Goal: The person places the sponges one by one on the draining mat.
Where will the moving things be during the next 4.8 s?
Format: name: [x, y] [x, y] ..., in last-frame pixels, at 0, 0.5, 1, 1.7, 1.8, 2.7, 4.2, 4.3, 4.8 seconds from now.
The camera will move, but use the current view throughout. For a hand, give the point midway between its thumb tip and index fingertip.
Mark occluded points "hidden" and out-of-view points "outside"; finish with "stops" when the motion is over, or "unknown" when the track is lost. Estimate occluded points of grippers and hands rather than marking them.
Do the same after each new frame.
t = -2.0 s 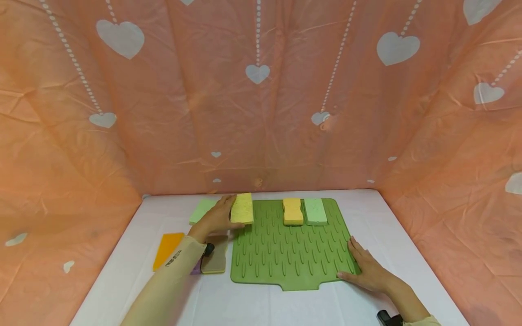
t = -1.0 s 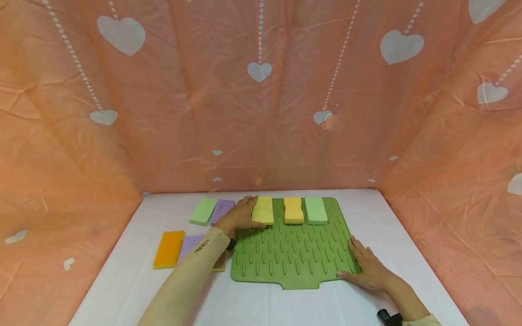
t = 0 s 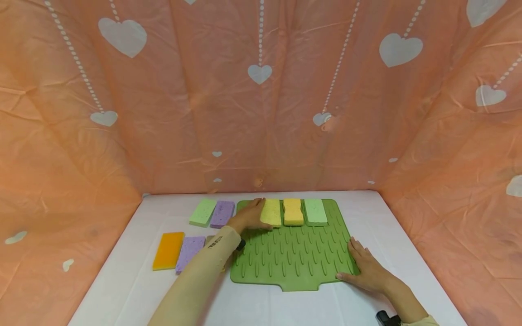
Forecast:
orange sponge: [169, 251] [169, 251] [169, 251] [169, 251] [169, 251] [169, 251] [166, 249] [164, 247] [166, 236]
left hand: [266, 212] [262, 215] [241, 217] [198, 225] [193, 227] [162, 253] [163, 250] [162, 248] [163, 236]

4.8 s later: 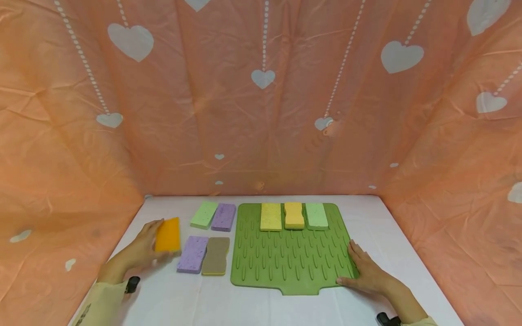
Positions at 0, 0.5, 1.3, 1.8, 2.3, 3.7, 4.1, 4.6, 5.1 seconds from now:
orange sponge: [168, 236] [193, 222] [227, 217] [241, 216] [246, 216] stops
left hand: [165, 237] [190, 222] [225, 216] [238, 215] [244, 215] [245, 216] [239, 218] [226, 226] [205, 234]

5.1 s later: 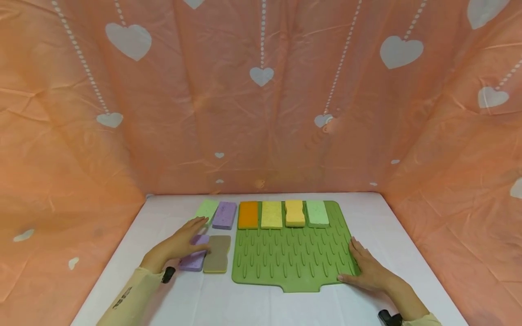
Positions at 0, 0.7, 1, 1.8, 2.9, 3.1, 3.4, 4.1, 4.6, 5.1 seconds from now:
purple sponge: [195, 255] [195, 255] [195, 255] [191, 253] [195, 244] [201, 242] [211, 239] [244, 239] [269, 245] [291, 244]
left hand: [205, 233] [192, 250] [191, 253] [189, 255] [192, 245] [197, 242] [207, 240] [240, 241] [266, 244] [290, 244]

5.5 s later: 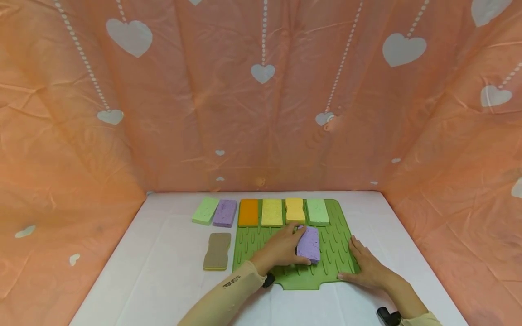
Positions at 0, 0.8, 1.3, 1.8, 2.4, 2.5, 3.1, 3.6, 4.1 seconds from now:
purple sponge: [308, 244] [328, 248] stops
left hand: [305, 245] [324, 248] [326, 249] [319, 249] [291, 247] [285, 247] [253, 248] [230, 245] [213, 248]

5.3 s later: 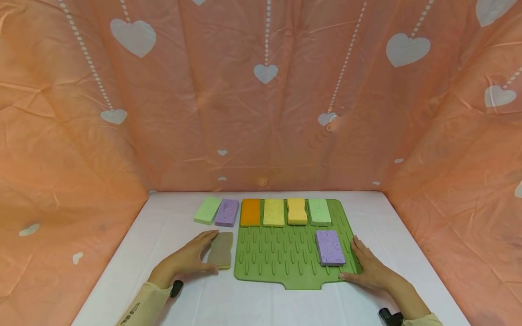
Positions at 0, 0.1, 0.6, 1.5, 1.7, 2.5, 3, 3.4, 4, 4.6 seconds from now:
brown-topped scouring sponge: [220, 250] [220, 250] [228, 246] [257, 242] [264, 241] [286, 243] [298, 244] [301, 244] stops
left hand: [215, 250] [215, 250] [222, 247] [252, 243] [260, 242] unknown

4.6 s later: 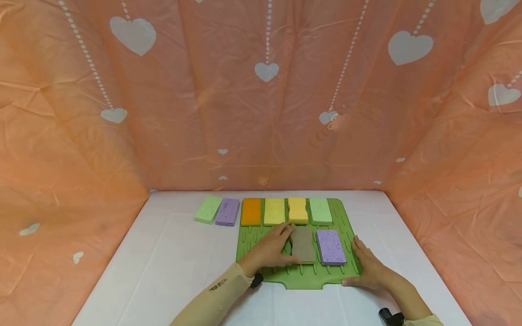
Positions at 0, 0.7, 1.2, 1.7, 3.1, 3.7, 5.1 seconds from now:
left hand: [294, 242] [259, 231] [234, 223] [221, 214] [210, 210] [205, 214] [199, 219]

